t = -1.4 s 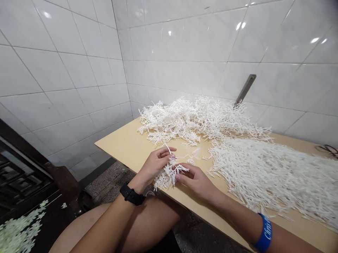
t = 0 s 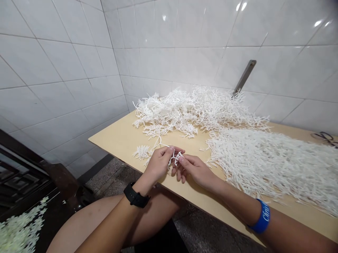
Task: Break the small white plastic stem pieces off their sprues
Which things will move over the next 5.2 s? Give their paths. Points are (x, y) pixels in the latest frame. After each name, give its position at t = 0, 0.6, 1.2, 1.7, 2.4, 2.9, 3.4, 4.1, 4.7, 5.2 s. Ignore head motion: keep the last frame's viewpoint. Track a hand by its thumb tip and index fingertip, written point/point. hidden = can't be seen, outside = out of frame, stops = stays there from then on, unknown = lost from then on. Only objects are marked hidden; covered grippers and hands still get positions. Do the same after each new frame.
white plastic sprue with stem clusters: (158, 153) (156, 149) (154, 148) (163, 149) (162, 151) (146, 148) (158, 150) (154, 150) (152, 148) (156, 149)
left hand: (177, 147)/(183, 152) (172, 142)/(176, 146) (165, 140)/(171, 138) (176, 145)/(185, 148) (181, 151)/(187, 146) (166, 140)/(172, 147) (175, 145)/(184, 143) (171, 143)/(175, 152) (169, 140)/(174, 145) (173, 143)/(181, 143)
right hand: (178, 157)/(176, 170) (190, 155)/(183, 152) (199, 149)/(201, 137) (176, 156)/(177, 162) (176, 161)/(176, 165) (178, 161)/(181, 172) (178, 156)/(176, 155) (174, 161)/(179, 172) (187, 156)/(183, 156) (183, 154)/(179, 151)

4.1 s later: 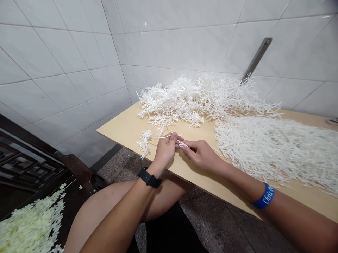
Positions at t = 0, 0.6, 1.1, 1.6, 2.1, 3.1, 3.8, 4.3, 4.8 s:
white plastic sprue with stem clusters: (161, 138) (158, 137) (163, 138) (153, 138) (164, 139) (147, 137) (162, 144) (179, 137) (197, 130)
left hand: (178, 132)/(182, 140) (175, 128)/(180, 134) (179, 131)/(188, 132) (171, 127)/(176, 137) (178, 131)/(188, 125) (161, 127)/(169, 128) (187, 141)/(193, 148) unknown
right hand: (182, 148)/(186, 159) (193, 145)/(189, 145) (190, 142)/(186, 140) (182, 151)/(190, 164) (186, 145)/(182, 144) (175, 153)/(171, 139) (198, 139)/(192, 132) (174, 150)/(174, 148) (199, 144)/(197, 146)

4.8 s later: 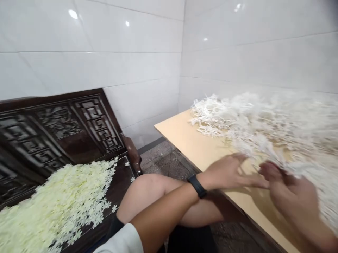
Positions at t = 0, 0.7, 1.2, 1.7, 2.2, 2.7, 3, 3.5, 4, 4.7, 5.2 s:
white plastic sprue with stem clusters: (264, 155) (248, 157) (247, 169) (251, 168) (254, 164) (257, 161) (257, 158) (259, 158) (260, 154) (271, 156) (263, 154)
left hand: (272, 190)/(259, 165) (236, 148)/(239, 149) (250, 160)/(244, 161) (238, 149)/(232, 152) (223, 138)/(220, 139) (234, 147)/(229, 144) (235, 150)/(235, 146) (245, 157)/(245, 163) (249, 165)/(240, 170) (244, 164)/(249, 164) (255, 166)/(245, 175)
right hand: (266, 172)/(259, 174) (255, 164)/(247, 164) (255, 161)/(249, 178) (245, 168)/(250, 185) unknown

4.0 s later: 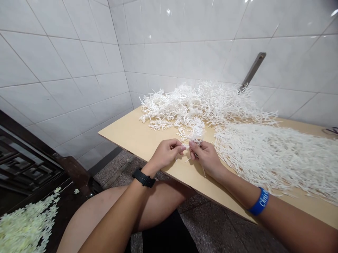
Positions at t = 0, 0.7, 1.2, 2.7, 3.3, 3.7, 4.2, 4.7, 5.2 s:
white plastic sprue with stem clusters: hidden hidden hidden hidden hidden (168, 101) (184, 134) (188, 143) (187, 147)
left hand: (187, 147)/(183, 153) (185, 148)/(190, 146) (190, 147)/(187, 157) (179, 152)/(177, 147) (192, 147)/(177, 138) (205, 139)/(199, 131) (174, 129)/(180, 130) (192, 148)/(192, 153) (192, 148)/(190, 164)
right hand: (189, 141)/(192, 157) (199, 133)/(197, 145) (188, 143)/(190, 153) (200, 104)/(198, 112) (189, 101)/(193, 103) (165, 98)/(164, 102) (187, 138)/(182, 129) (194, 150)/(188, 152) (190, 151)/(189, 164)

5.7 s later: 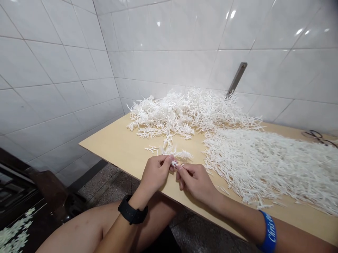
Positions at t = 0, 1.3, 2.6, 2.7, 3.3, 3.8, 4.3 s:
white plastic sprue with stem clusters: (172, 155) (160, 144) (179, 155) (178, 155) (159, 147) (153, 144) (160, 147)
left hand: (173, 156)/(175, 169) (165, 150)/(168, 155) (176, 157)/(187, 162) (177, 157)/(186, 163) (162, 147)/(171, 146) (160, 145)/(167, 157) (162, 149)/(171, 142)
right hand: (177, 167)/(180, 184) (180, 173)/(179, 180) (174, 165)/(177, 182) (172, 166)/(177, 185) (191, 161)/(179, 155) (171, 186)/(174, 197) (178, 167)/(169, 162)

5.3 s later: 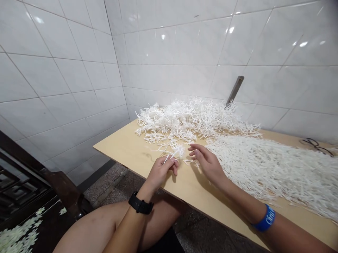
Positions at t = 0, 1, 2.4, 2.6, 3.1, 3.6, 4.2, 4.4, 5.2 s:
white plastic sprue with stem clusters: (172, 153) (173, 161) (164, 158) (170, 163) (175, 158) (178, 163) (177, 162) (179, 167) (185, 163)
left hand: (175, 158)/(178, 168) (179, 161)/(185, 166) (173, 156)/(180, 161) (181, 165)/(184, 178) (177, 157)/(173, 162) (179, 158)/(176, 166) (178, 157)/(177, 165) (181, 159)/(179, 167) (176, 155)/(188, 162)
right hand: (194, 151)/(189, 146) (180, 165)/(182, 179) (194, 158)/(188, 149) (188, 160)/(184, 163) (184, 165)/(183, 164) (183, 170)/(181, 166) (179, 175)/(176, 170) (179, 180)/(176, 178) (181, 172)/(184, 180)

